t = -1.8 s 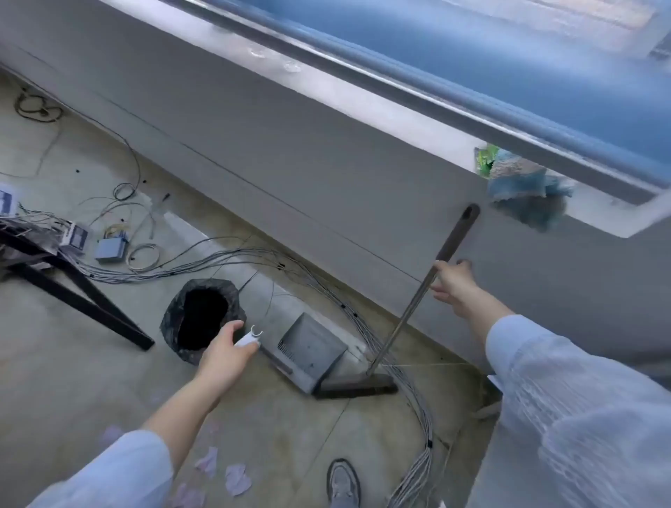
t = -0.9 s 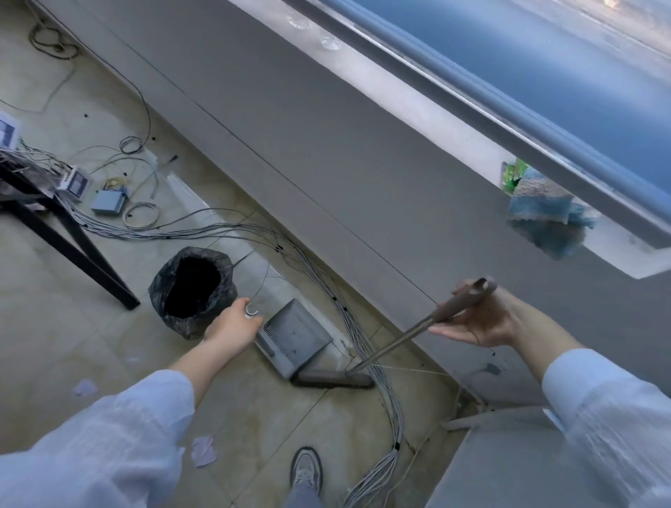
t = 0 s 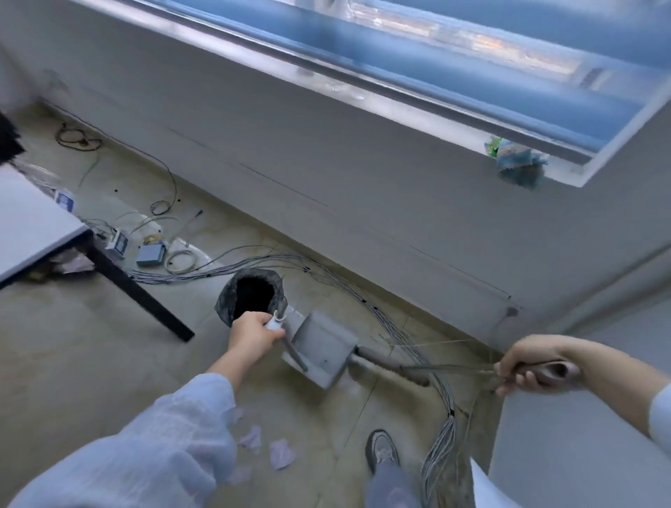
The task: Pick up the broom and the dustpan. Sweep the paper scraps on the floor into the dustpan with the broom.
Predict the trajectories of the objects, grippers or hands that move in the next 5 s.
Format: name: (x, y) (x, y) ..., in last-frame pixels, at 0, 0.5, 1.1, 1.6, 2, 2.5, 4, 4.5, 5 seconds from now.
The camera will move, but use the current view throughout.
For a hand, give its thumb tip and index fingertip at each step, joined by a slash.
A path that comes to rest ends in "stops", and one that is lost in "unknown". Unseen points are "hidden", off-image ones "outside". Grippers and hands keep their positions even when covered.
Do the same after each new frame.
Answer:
gray-brown broom: (446, 369) outside outside outside outside outside outside outside outside
gray long-handled dustpan: (317, 350) outside outside outside outside outside outside outside outside
left hand: (283, 334)/(281, 339) outside outside outside outside outside outside outside outside
right hand: (500, 376)/(500, 380) outside outside outside outside outside outside outside outside

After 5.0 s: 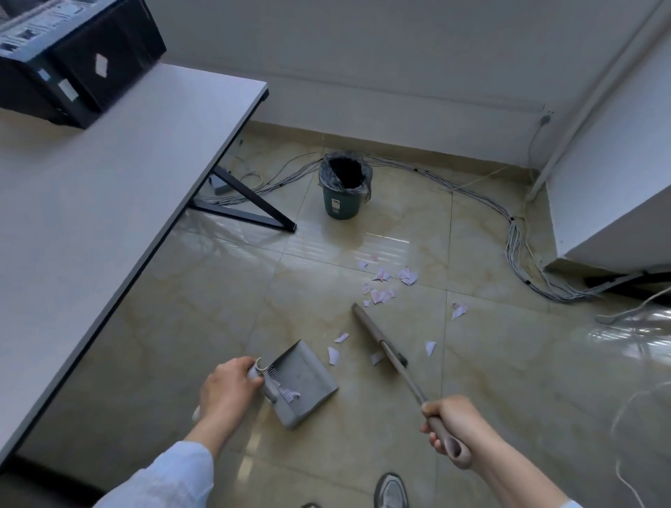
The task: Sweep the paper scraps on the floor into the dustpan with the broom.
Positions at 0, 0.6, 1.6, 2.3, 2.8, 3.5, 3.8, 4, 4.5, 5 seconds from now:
gray-brown broom: (403, 372) (336, 406) (359, 385) (510, 282) (489, 309) (460, 319) (433, 331) (406, 327) (427, 307) (444, 251)
gray long-handled dustpan: (296, 384) (280, 393) (280, 386) (382, 286) (377, 287) (358, 298) (358, 297) (358, 297) (347, 292) (326, 251)
pale pink paper scraps: (381, 293) (381, 293) (381, 293) (381, 293) (381, 293) (381, 293) (381, 293) (374, 286) (362, 248) (362, 248)
left hand: (259, 374)/(252, 383) (241, 374)/(232, 383) (237, 366)/(228, 376) (344, 275)/(334, 272) (344, 276)/(338, 269) (332, 280)/(326, 279) (333, 276)/(326, 277) (332, 275)/(324, 276) (312, 272)/(302, 274) (295, 242)/(288, 243)
right hand: (427, 415)/(428, 422) (380, 456)/(377, 455) (402, 454)/(398, 452) (531, 315)/(533, 319) (498, 351)/(500, 350) (469, 365)/(468, 366) (437, 377)/(436, 377) (416, 381)/(417, 379) (454, 363)/(452, 363) (453, 271)/(452, 272)

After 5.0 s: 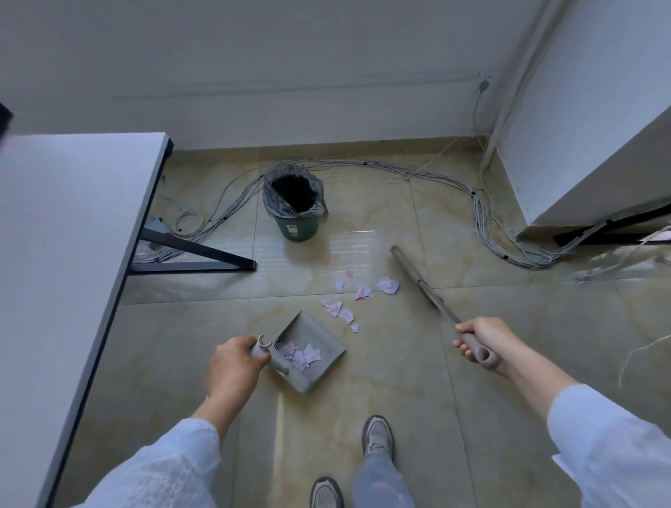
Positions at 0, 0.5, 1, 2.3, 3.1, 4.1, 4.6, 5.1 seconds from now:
gray-brown broom: (442, 308) (393, 296) (369, 336) (350, 332) (337, 340) (443, 452) outside (403, 467)
gray long-handled dustpan: (304, 353) (315, 333) (302, 336) (277, 344) (261, 363) (325, 483) (348, 506) outside
pale pink paper scraps: (338, 311) (336, 296) (308, 325) (302, 367) (302, 367) (302, 367) (302, 367) outside
left hand: (263, 352)/(254, 365) (267, 327)/(258, 339) (265, 327)/(257, 339) (234, 343)/(220, 353) (217, 358)/(203, 371) (264, 481)/(248, 503) (283, 491)/(273, 507) (240, 475)/(230, 495)
right hand: (459, 331)/(461, 338) (405, 328)/(401, 330) (402, 381)/(402, 379) (388, 386)/(384, 383) (391, 394)/(383, 392) outside outside outside

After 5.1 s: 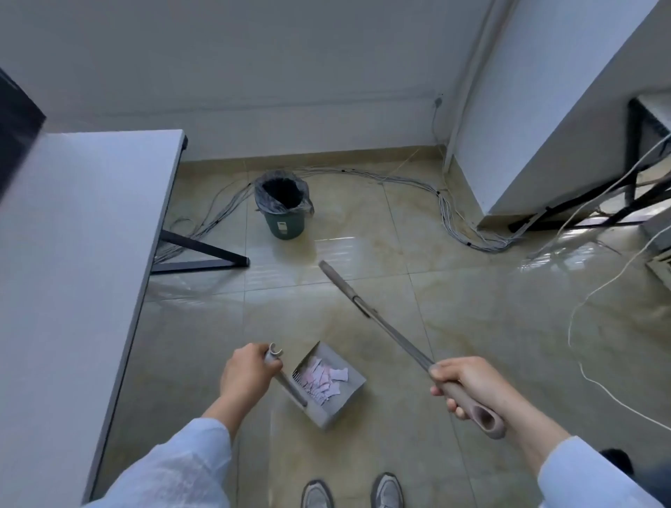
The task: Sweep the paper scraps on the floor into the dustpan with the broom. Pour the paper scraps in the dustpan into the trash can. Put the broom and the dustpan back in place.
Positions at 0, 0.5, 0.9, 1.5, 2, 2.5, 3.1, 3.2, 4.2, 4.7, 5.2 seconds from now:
gray-brown broom: (393, 333) (383, 215) (361, 112) (329, 92) (346, 84) (345, 85) (340, 86) (340, 84) (336, 77) (338, 79) (330, 57)
gray long-handled dustpan: (323, 384) (308, 209) (288, 115) (255, 72) (269, 64) (272, 66) (266, 62) (265, 61) (265, 66) (267, 63) (266, 57)
pale pink paper scraps: (322, 379) (305, 206) (286, 120) (252, 72) (272, 68) (278, 76) (290, 107) (285, 106) (274, 93) hidden hidden
left hand: (273, 361)/(269, 371) (242, 193)/(239, 203) (233, 104)/(230, 111) (229, 57)/(224, 64) (251, 56)/(246, 57) (260, 73)/(263, 74) (236, 111)/(251, 102) (235, 114)/(250, 105) (242, 120)/(253, 109) (251, 136)/(252, 119) (256, 88)/(252, 69)
right hand: (433, 377)/(430, 377) (401, 243)/(404, 243) (374, 129)/(373, 125) (346, 105)/(348, 100) (359, 99)/(361, 94) (357, 99)/(359, 94) (352, 99)/(355, 95) (352, 97)/(356, 92) (350, 89)/(353, 81) (353, 90)/(355, 83) (350, 59)/(348, 56)

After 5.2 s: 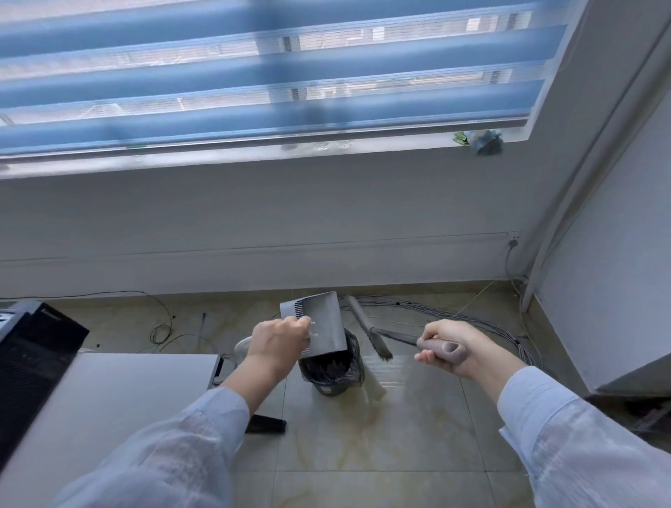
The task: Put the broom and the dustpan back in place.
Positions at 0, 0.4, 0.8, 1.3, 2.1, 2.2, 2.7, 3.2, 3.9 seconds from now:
gray-brown broom: (396, 336) (390, 314) (390, 316) (408, 323) (477, 257) (475, 247) (463, 217) (442, 208) (412, 249)
gray long-handled dustpan: (313, 325) (321, 333) (326, 349) (345, 392) (439, 332) (447, 314) (446, 284) (431, 282) (418, 269)
left hand: (298, 366)/(295, 350) (302, 295)/(294, 294) (292, 279)/(292, 277) (328, 294)/(311, 300) (447, 275)/(436, 279) (456, 266)/(446, 270) (459, 241)/(449, 247) (438, 242)/(431, 247) (416, 259)/(418, 257)
right hand: (424, 340)/(421, 341) (410, 300)/(416, 296) (405, 263)/(404, 273) (400, 281)/(401, 267) (467, 212)/(470, 211) (468, 203)/(469, 205) (451, 183)/(448, 194) (436, 172)/(436, 183) (431, 232)/(426, 242)

